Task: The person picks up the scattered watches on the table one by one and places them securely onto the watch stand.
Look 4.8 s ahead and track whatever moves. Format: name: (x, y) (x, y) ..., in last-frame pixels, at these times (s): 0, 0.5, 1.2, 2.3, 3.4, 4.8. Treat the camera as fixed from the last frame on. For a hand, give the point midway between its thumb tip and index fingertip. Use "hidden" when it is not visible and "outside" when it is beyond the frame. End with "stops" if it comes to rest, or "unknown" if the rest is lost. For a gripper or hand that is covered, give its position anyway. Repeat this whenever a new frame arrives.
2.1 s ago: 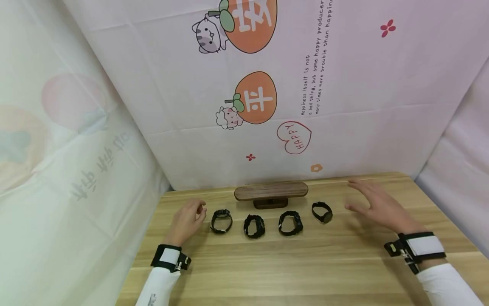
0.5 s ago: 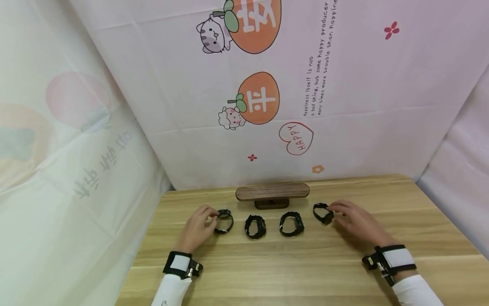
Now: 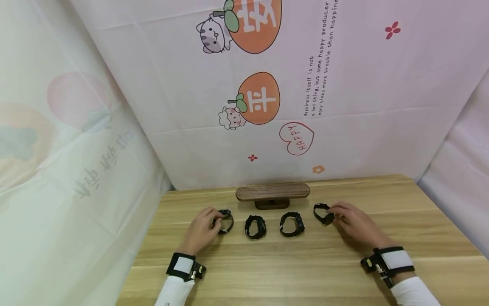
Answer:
slim black watch with round dial: (324, 214) (325, 215) (324, 216) (322, 215) (318, 215) (307, 217)
left hand: (226, 219) (228, 222) (232, 223) (239, 223) (249, 224) (262, 225)
right hand: (336, 216) (337, 217) (337, 216) (331, 213) (326, 211) (314, 213)

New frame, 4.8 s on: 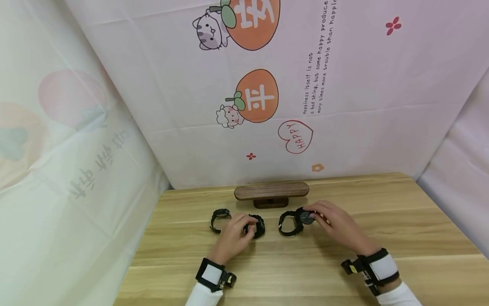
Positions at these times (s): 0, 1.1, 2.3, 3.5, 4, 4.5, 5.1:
slim black watch with round dial: (306, 217) (291, 221) (282, 223) stops
left hand: (261, 224) (277, 222) (284, 224) stops
right hand: (313, 213) (298, 218) (289, 222) (292, 220) (293, 221) (291, 220) (289, 224)

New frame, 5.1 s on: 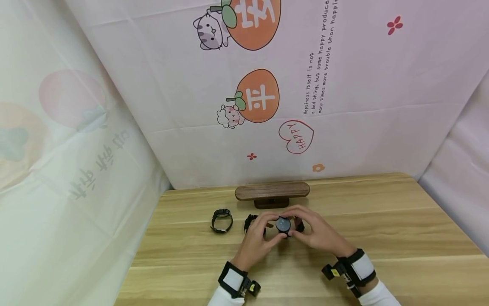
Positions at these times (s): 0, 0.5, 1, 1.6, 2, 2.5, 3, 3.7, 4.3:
slim black watch with round dial: (283, 225) (283, 224) (283, 224) (287, 219) (291, 217) (294, 213) (298, 208) (304, 204) (308, 201)
left hand: (287, 226) (285, 226) (286, 226) (271, 213) (259, 204) (254, 197) (252, 196) stops
right hand: (290, 224) (289, 225) (289, 224) (291, 220) (296, 216) (299, 213) (304, 208) (310, 203) (314, 200)

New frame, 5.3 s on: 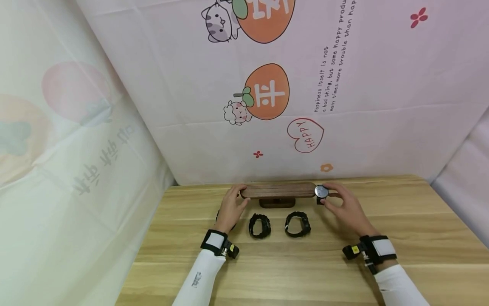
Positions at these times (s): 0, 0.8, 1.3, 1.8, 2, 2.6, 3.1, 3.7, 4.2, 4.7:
slim black watch with round dial: (322, 193) (318, 190) (315, 189) (312, 189) (310, 188) (306, 189) (301, 189) (299, 190) (293, 190) (288, 190)
right hand: (327, 193) (324, 191) (322, 189) (318, 189) (316, 188) (312, 189) (307, 189) (305, 190) (299, 190) (294, 190)

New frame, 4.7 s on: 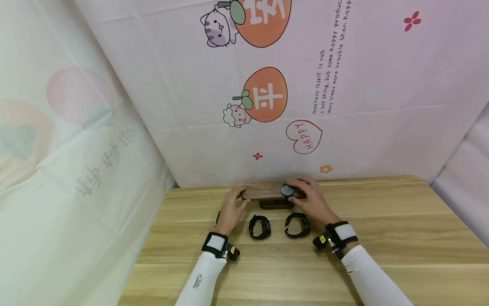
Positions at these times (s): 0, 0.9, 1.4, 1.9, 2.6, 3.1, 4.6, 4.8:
right hand: (293, 191) (291, 191) (291, 191) (295, 192) (305, 212) (306, 223) stops

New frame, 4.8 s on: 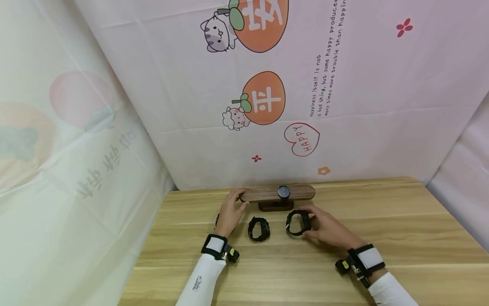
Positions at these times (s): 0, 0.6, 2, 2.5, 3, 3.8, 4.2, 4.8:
chunky black sports watch: (299, 223) (300, 221) (303, 219) (305, 217) (307, 216) (310, 211) (313, 209) (316, 207)
right hand: (305, 221) (305, 218) (306, 218) (308, 217) (310, 216) (314, 211) (317, 209) (321, 207)

